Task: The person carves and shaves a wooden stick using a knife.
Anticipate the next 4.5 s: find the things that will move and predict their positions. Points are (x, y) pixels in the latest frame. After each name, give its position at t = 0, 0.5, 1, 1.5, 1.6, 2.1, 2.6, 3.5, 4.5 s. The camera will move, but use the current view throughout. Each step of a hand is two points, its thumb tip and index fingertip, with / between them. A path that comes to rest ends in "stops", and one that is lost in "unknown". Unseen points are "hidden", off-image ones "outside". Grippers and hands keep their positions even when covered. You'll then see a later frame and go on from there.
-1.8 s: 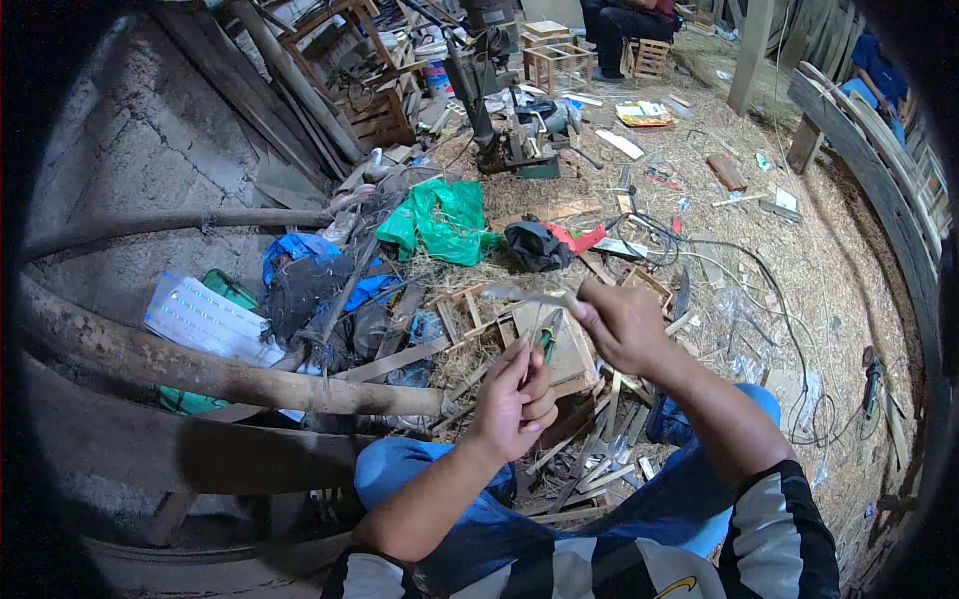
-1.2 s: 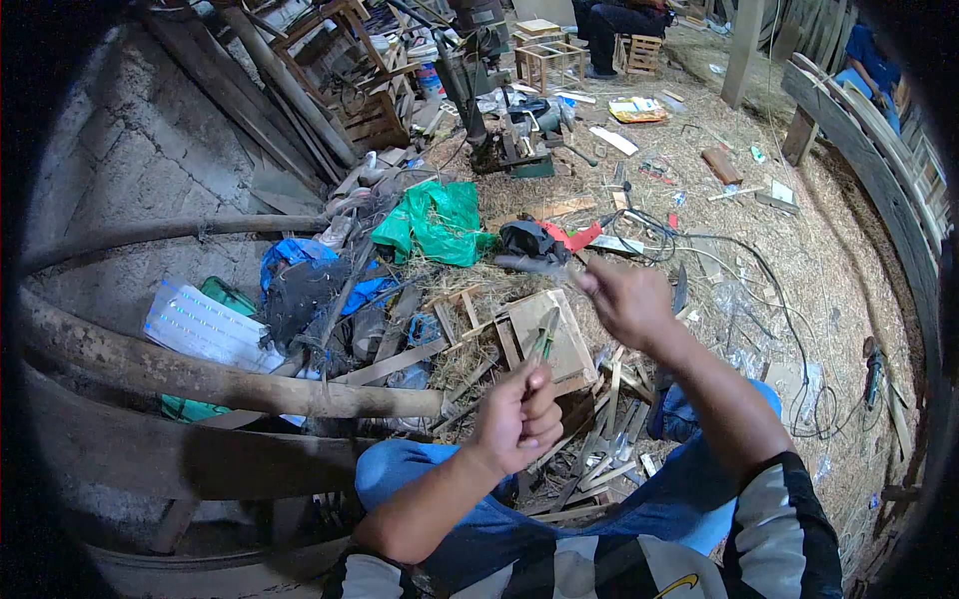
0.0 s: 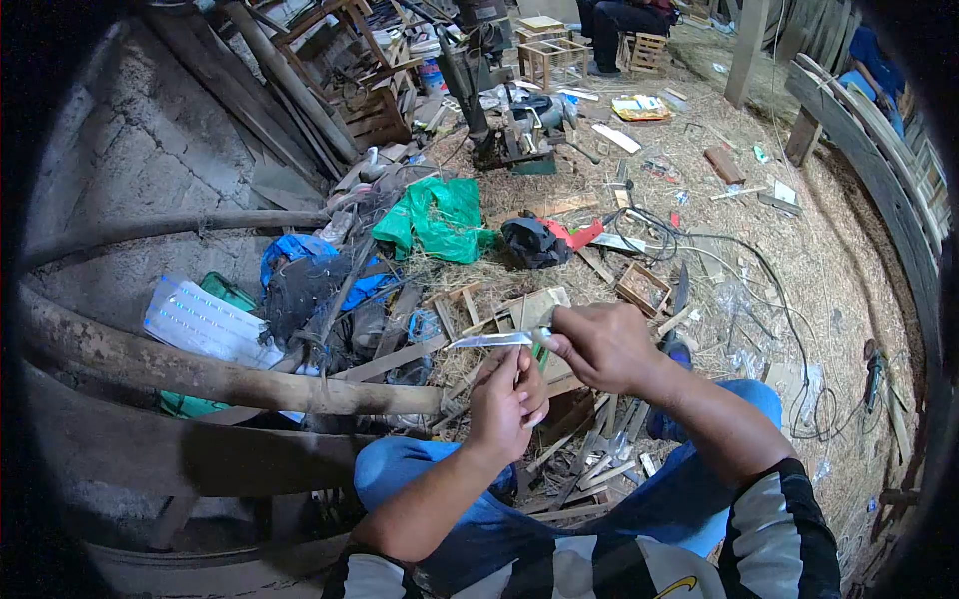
steel carving knife with dark handle: (521, 338) (582, 250) (561, 280) (523, 331) (521, 330) (527, 330) (518, 334) (548, 269) (522, 318)
thin wooden stick: (523, 352) (522, 336) (552, 338) (524, 336) (523, 336) (525, 336) (524, 335) stops
left hand: (509, 343)/(524, 363) (507, 347)/(521, 373) (546, 350)/(562, 371) (523, 341)/(533, 312) (524, 344)/(524, 306) stops
right hand: (551, 339)/(571, 329) (595, 260)/(612, 262) (553, 309)/(568, 322) (556, 331)/(577, 327) (556, 335)/(575, 327) (559, 344)/(570, 321) (556, 339)/(567, 320) (576, 281)/(591, 279) (558, 325)/(570, 312)

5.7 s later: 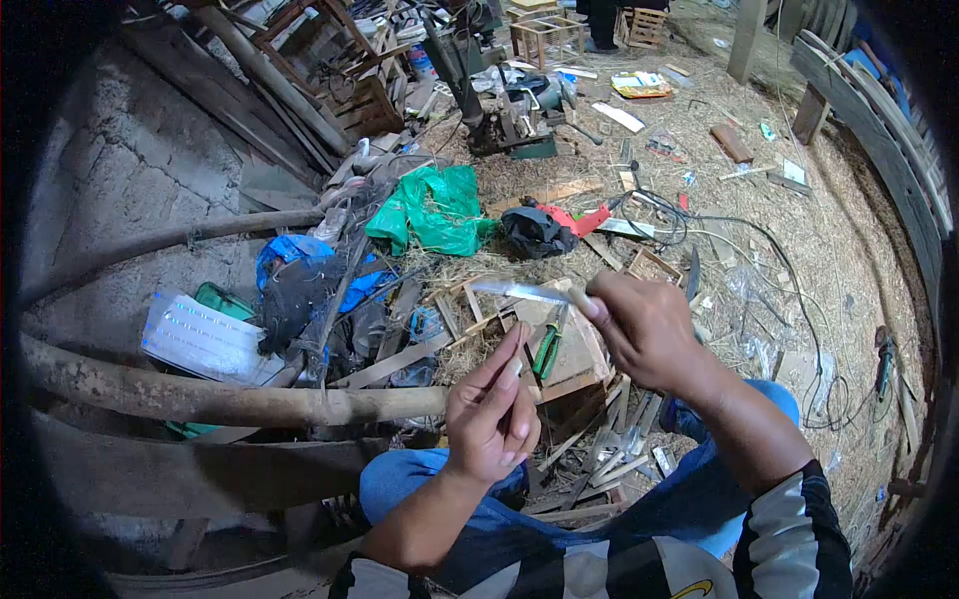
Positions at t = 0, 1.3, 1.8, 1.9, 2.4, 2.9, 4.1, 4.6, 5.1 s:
steel carving knife with dark handle: (551, 295) (533, 325) (522, 358) (535, 325) (534, 330) (523, 357) (547, 311) (556, 285) (531, 329)
left hand: (507, 377)/(519, 327) (526, 381)/(530, 331) (525, 380)/(529, 332) (529, 384)/(532, 334) (520, 388)/(531, 338) (521, 381)/(529, 333) (512, 379)/(516, 329) (524, 385)/(527, 333) (510, 380)/(510, 334)
right hand: (582, 308)/(598, 302) (574, 327)/(588, 316) (557, 361)/(576, 348) (565, 338)/(586, 327) (564, 339)/(585, 330) (563, 357)/(584, 349) (576, 321)/(596, 315) (586, 298)/(607, 295) (568, 337)/(586, 327)

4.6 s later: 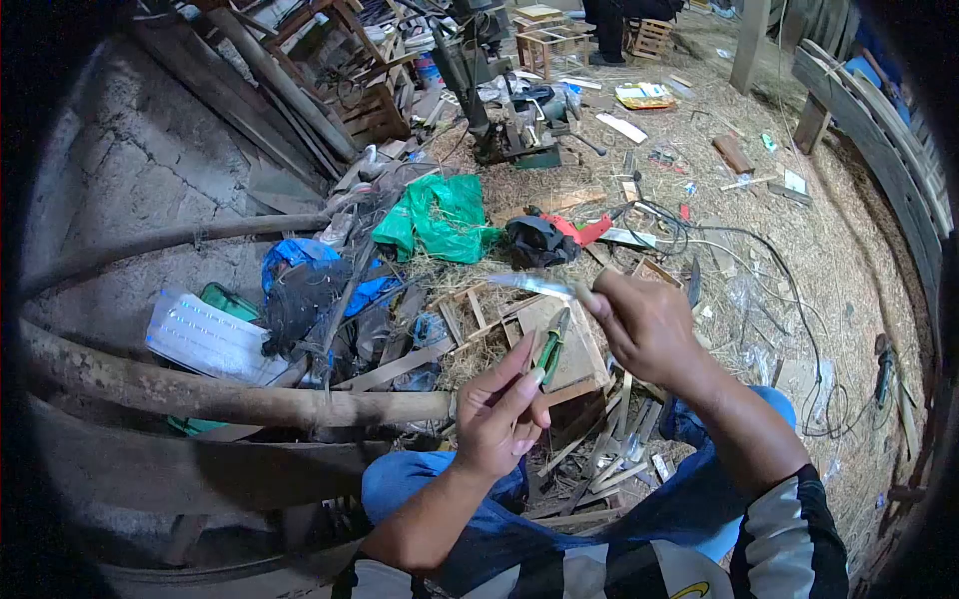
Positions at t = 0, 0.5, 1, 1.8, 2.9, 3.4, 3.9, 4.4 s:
steel carving knife with dark handle: (559, 289) (534, 330) (521, 357) (524, 344) (526, 345) (530, 337) (557, 279) (526, 352)
left hand: (527, 384)/(530, 335) (513, 379)/(515, 335) (515, 376)/(517, 332) (512, 370)/(523, 335) unknown
right hand: (587, 301)/(607, 299) (569, 338)/(586, 330) (557, 358)/(576, 345) (557, 349)/(574, 344) (557, 352)/(576, 341) (560, 340)/(586, 336) (587, 297)/(605, 296) (557, 356)/(578, 345)

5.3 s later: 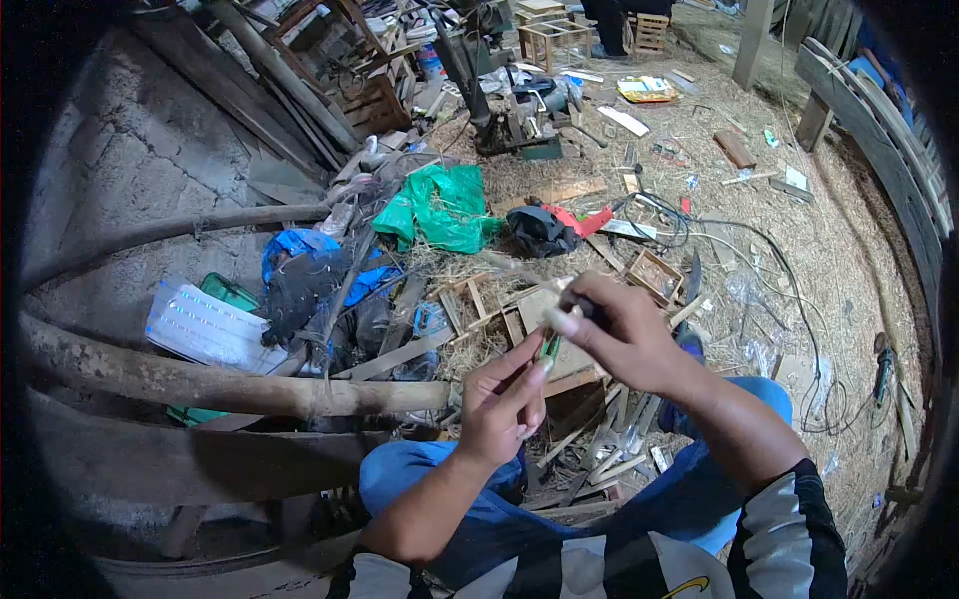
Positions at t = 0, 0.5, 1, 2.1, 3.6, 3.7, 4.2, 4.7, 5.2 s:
steel carving knife with dark handle: (551, 288) (586, 251) (556, 272) (552, 277) (550, 275) (538, 317) (538, 318) (528, 332) (576, 252)
thin wooden stick: (544, 341) (560, 324) (549, 327) (507, 324) (531, 330) (524, 324) stops
left hand: (537, 371)/(545, 329) (544, 367)/(551, 330) (529, 356)/(537, 319) (493, 349)/(513, 317) (534, 356)/(537, 340) (529, 352)/(532, 336) (524, 358)/(529, 334) (520, 356)/(525, 342) (524, 355)/(518, 348)
right hand: (560, 318)/(573, 309) (572, 283)/(585, 290) (580, 287)/(586, 269) (580, 289)/(590, 284) (576, 296)/(588, 297) (565, 324)/(579, 315) (569, 324)/(582, 312) (568, 336)/(575, 325) (593, 277)/(602, 281)

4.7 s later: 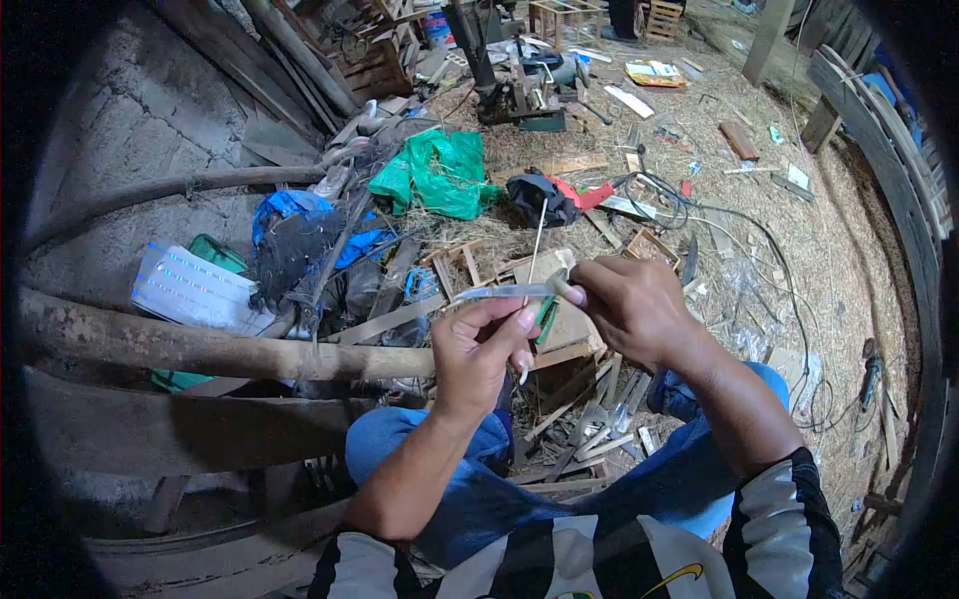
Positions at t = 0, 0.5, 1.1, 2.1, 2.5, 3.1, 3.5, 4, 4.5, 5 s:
steel carving knife with dark handle: (536, 291) (589, 213) (564, 251) (575, 243) (563, 260) (536, 298) (559, 277) (595, 210) (549, 270) (575, 235)
thin wooden stick: (532, 280) (532, 284) (542, 288) (541, 286) (537, 287) (549, 282) (542, 282) (549, 285) (502, 267) (532, 321)
left hand: (528, 314)/(532, 301) (532, 314)/(524, 307) (540, 324)/(535, 314) (536, 314)/(531, 309) (534, 313)/(529, 308) (538, 318)/(535, 312) (537, 315)/(534, 310) (542, 319)/(539, 313) (521, 298)/(525, 291) (512, 297)/(552, 299)
right hand: (578, 297)/(585, 286) (606, 239)/(614, 244) (595, 268)/(605, 259) (594, 257)/(612, 258) (588, 272)/(601, 270) (571, 299)/(583, 295) (577, 281)/(592, 279) (611, 229)/(625, 236) (544, 301)/(531, 318) (572, 265)/(583, 274)

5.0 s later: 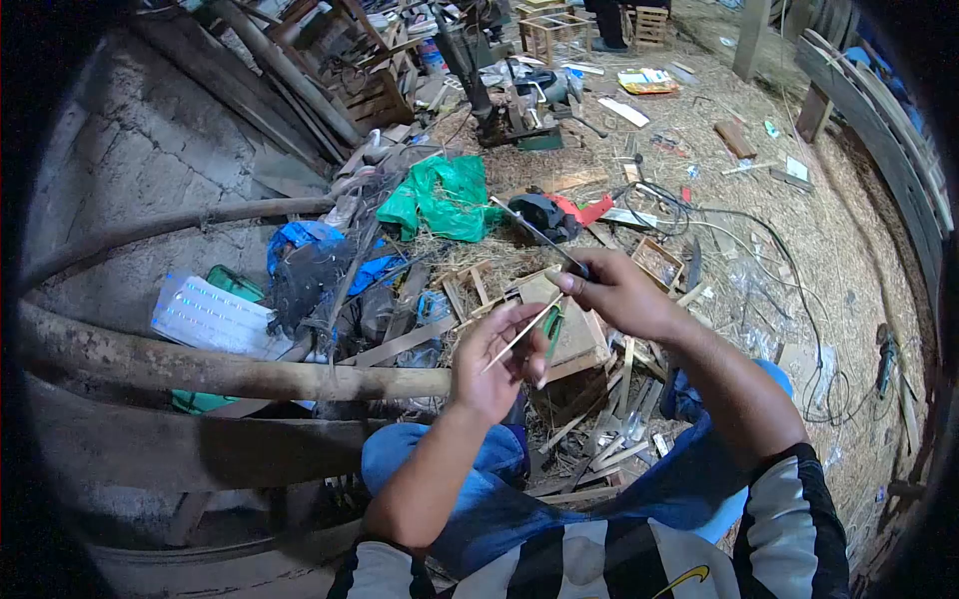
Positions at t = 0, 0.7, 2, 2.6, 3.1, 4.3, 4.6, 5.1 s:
steel carving knife with dark handle: (557, 250) (524, 308) (580, 231) (547, 284) (527, 312) (560, 265) (538, 300) (578, 225)
thin wooden stick: (523, 332) (524, 298) stops
left hand: (503, 312)/(541, 311) (515, 314)/(538, 324) (520, 320)/(537, 321) (520, 314)/(538, 316) (513, 317)/(538, 327) (515, 318)/(536, 332) stops
right hand: (556, 279)/(570, 286) (558, 307)/(571, 296) (600, 238)/(612, 240) (572, 288)/(584, 280) (555, 314)/(568, 310) (578, 266)/(597, 270) (563, 303)/(577, 297) (597, 234)/(610, 242)

